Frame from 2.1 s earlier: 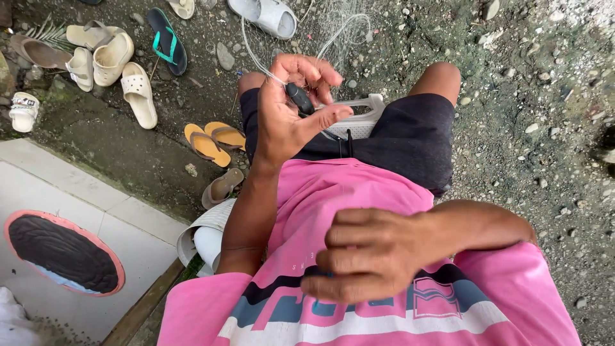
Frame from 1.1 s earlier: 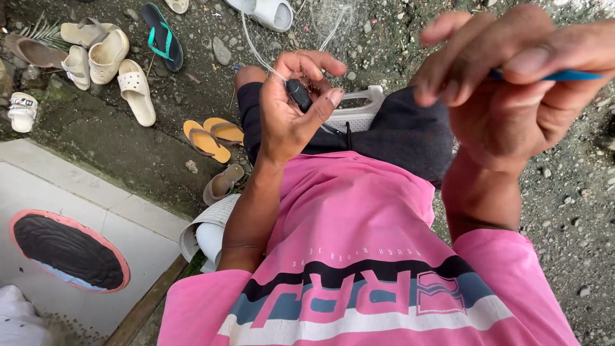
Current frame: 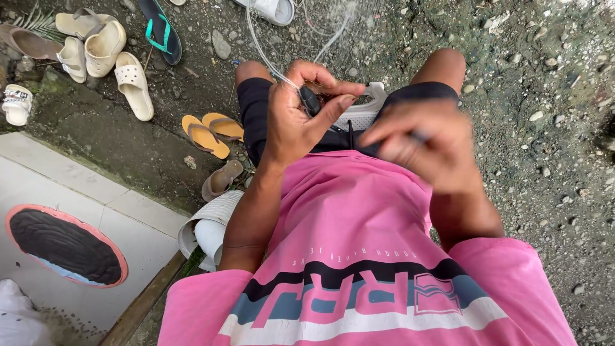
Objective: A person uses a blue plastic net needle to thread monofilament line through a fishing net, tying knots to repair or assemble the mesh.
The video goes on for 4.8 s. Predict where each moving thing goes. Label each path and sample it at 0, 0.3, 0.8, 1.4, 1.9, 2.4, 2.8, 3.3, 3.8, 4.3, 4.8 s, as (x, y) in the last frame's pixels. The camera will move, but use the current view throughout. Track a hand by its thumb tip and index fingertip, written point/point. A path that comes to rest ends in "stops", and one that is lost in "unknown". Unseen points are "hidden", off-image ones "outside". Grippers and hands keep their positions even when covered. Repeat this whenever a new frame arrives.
blue plastic net needle: (419, 136) (339, 152) (360, 44) (395, 50) (391, 123) (339, 213) (356, 186) (358, 82) (312, 230) (402, 22) (390, 44)
monofilament fishing net with black weights: (307, 60) (315, 62) (302, 56) (329, 52) (324, 45) (319, 46) (315, 49) (317, 51) (315, 22) (314, 34) (341, 29)
left hand: (350, 95)/(332, 86) (341, 101)/(329, 86) (320, 81)/(312, 76) (318, 97)/(310, 88) (338, 88)/(316, 84) (339, 85)/(320, 83) (335, 87)/(312, 89) (334, 95)/(318, 90) (333, 67)/(314, 63) (340, 81)/(301, 83) (331, 77)/(331, 50)
right hand: (380, 143)/(370, 132) (348, 160)/(336, 128) (345, 77)/(346, 39) (357, 75)/(380, 67) (369, 140)/(384, 120) (336, 228)/(321, 194) (345, 195)/(317, 164) (360, 77)/(367, 67) (305, 217)/(306, 211) (376, 43)/(370, 47) (365, 54)/(356, 44)

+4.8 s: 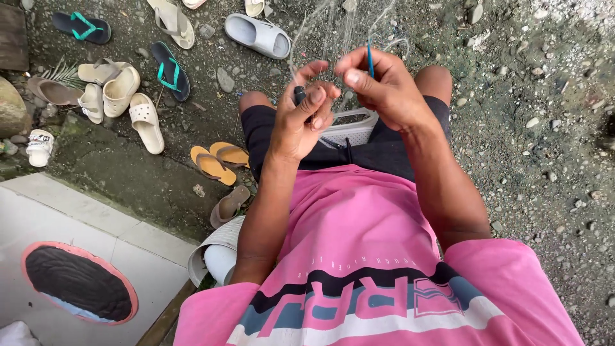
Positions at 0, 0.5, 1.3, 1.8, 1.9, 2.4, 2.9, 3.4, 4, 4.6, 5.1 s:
blue plastic net needle: (371, 62) (395, 67) (362, 70) (357, 74) (334, 73) (357, 126) (349, 94) (381, 76) (391, 151) (376, 162) (363, 126)
monofilament fishing net with black weights: (327, 53) (339, 54) (331, 57) (333, 54) (331, 48) (331, 54) (335, 55) (327, 62) (328, 69) (323, 73) (312, 74)
left hand: (322, 94)/(320, 72) (301, 80)/(308, 101) (338, 105)/(319, 107) (338, 104)/(319, 105) (338, 102)/(321, 102) (286, 112)/(314, 109) (301, 94)/(321, 107) (339, 104)/(321, 108) (336, 108)/(319, 112) (340, 115)/(310, 114) (303, 129)/(291, 108)
right hand: (350, 72)/(341, 65) (367, 79)/(372, 84) (365, 59)/(374, 58) (349, 79)/(348, 60) (330, 78)/(326, 69) (344, 127)/(355, 114) (345, 102)/(352, 86) (370, 96)/(377, 63) (368, 144)/(354, 136) (359, 166)/(340, 141) (379, 134)/(354, 119)

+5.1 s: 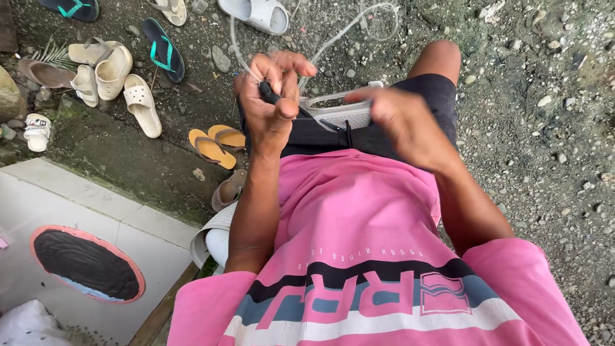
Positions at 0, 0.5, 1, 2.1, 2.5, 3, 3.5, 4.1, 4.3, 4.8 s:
blue plastic net needle: (354, 107) (339, 67) (333, 77) (416, 53) (408, 53) (375, 71) (486, 2) (520, 115) (516, 135) (399, 49)
monofilament fishing net with black weights: (298, 50) (302, 48) (320, 33) (301, 26) (304, 33) (307, 40) (301, 35) (303, 31) (304, 28) (283, 37)
left hand: (288, 112)/(277, 88) (297, 137)/(291, 95) (261, 87)/(312, 93) (332, 66)/(300, 77) (312, 75)/(299, 88) (314, 79)/(303, 90) (325, 68)/(299, 82) (328, 53)/(297, 75) (329, 52)/(298, 73) (310, 51)/(293, 60)
right hand: (372, 116)/(348, 100) (335, 68)/(339, 56) (343, 80)/(325, 57) (458, 60)/(433, 58) (361, 76)/(369, 61) (343, 79)/(346, 62) (448, 20)/(410, 14) (462, 112)/(439, 95) (449, 125)/(427, 120) (399, 61)/(393, 40)

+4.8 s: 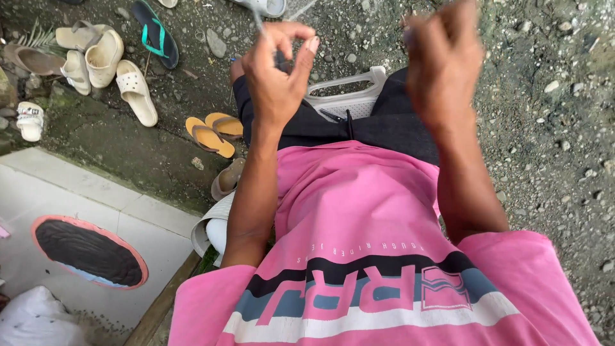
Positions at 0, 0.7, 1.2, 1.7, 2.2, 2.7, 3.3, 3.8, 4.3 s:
blue plastic net needle: (408, 37) (400, 63) (394, 82) (398, 60) (398, 65) (375, 70) (374, 70) (329, 26) outside
monofilament fishing net with black weights: (283, 24) (307, 17) (313, 32) (322, 34) (317, 39) (304, 38) (298, 41) (190, 26) outside
metal nail clipper with blue attachment: (331, 116) (342, 96) (353, 78) (351, 59) (350, 55) (330, 59) (333, 53) (332, 107) hidden
left hand: (312, 40)/(295, 50) (313, 40)/(303, 48) (319, 60)/(305, 59) (329, 70)/(336, 49) (321, 70)/(330, 49) (303, 69)/(315, 45) (299, 65)/(312, 45) (88, 21)/outside (37, 60)/(23, 8)
right hand: (407, 49)/(402, 26) (334, 98)/(331, 99) (352, 85)/(348, 80) (345, 75)/(348, 72) (349, 67)/(345, 67) (329, 67)/(337, 58) (344, 57)/(348, 60) (331, 115)/(327, 103) outside

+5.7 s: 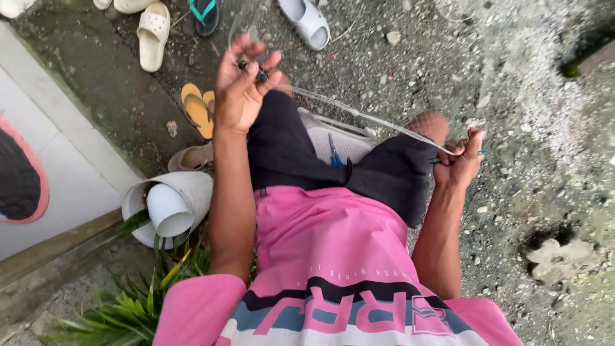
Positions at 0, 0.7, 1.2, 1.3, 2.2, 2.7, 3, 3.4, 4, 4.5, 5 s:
blue plastic net needle: (480, 153) (419, 141) (341, 74) (326, 82) (353, 140) (366, 143) (374, 146) (386, 149) (342, 160) stops
monofilament fishing net with black weights: (336, 99) (335, 75) (276, 40) (268, 29) (305, 91) (282, 87) (292, 84) (306, 83) (295, 93) (305, 108) (311, 112)
metal nail clipper with blue attachment: (333, 152) (333, 152) (333, 152) (333, 152) (333, 152) (341, 145) (344, 142) (375, 129) (320, 141) stops
left hand: (254, 68)/(247, 43) (220, 58)/(220, 47) (189, 45)/(194, 31) (179, 37)/(186, 22) (265, 99)/(279, 87) (246, 111)/(254, 104) (255, 105)/(257, 98) (278, 115)/(273, 105) (281, 125)/(270, 122) (292, 142)/(280, 138) (297, 145)/(284, 142)
right hand: (481, 132)/(472, 134) (436, 115)/(422, 114) (322, 64)/(312, 54) (314, 69)/(300, 66) (331, 132)/(337, 135) (332, 151)/(344, 141) (341, 144)/(348, 141) (371, 131)/(366, 120) (307, 146)/(310, 140) (309, 144)/(312, 140) (321, 142)/(321, 139)

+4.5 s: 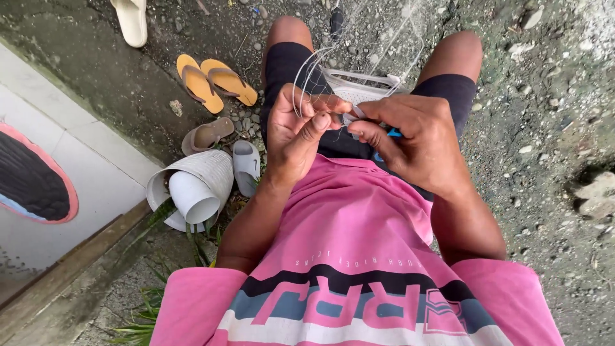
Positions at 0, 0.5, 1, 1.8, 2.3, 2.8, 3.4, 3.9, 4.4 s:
blue plastic net needle: (394, 133) (393, 136) (405, 129) (430, 127) (401, 96) (383, 118) (410, 126) (384, 131) (402, 124)
monofilament fishing net with black weights: (336, 69) (344, 74) (346, 73) (333, 58) (320, 50) (322, 61) (324, 60) (331, 66) (326, 64)
metal nail clipper with blue attachment: (357, 112) (360, 110) (360, 113) (389, 108) (366, 79) (351, 106) (370, 111) (354, 105) (361, 111)
left hand: (324, 117)/(307, 113) (331, 120)/(313, 117) (333, 118)/(315, 115) (321, 99)/(313, 91) (286, 80)/(284, 73) (300, 89)/(295, 88) (334, 103)/(298, 103) (340, 110)/(304, 115) (337, 105)/(298, 107)
right hand: (351, 122)/(355, 116) (367, 117)/(366, 112) (361, 118)/(365, 114) (374, 116)/(375, 114) (356, 88)/(353, 78) (349, 118)/(347, 105) (363, 119)/(365, 108) (358, 116)/(363, 101) (359, 120)/(368, 112)

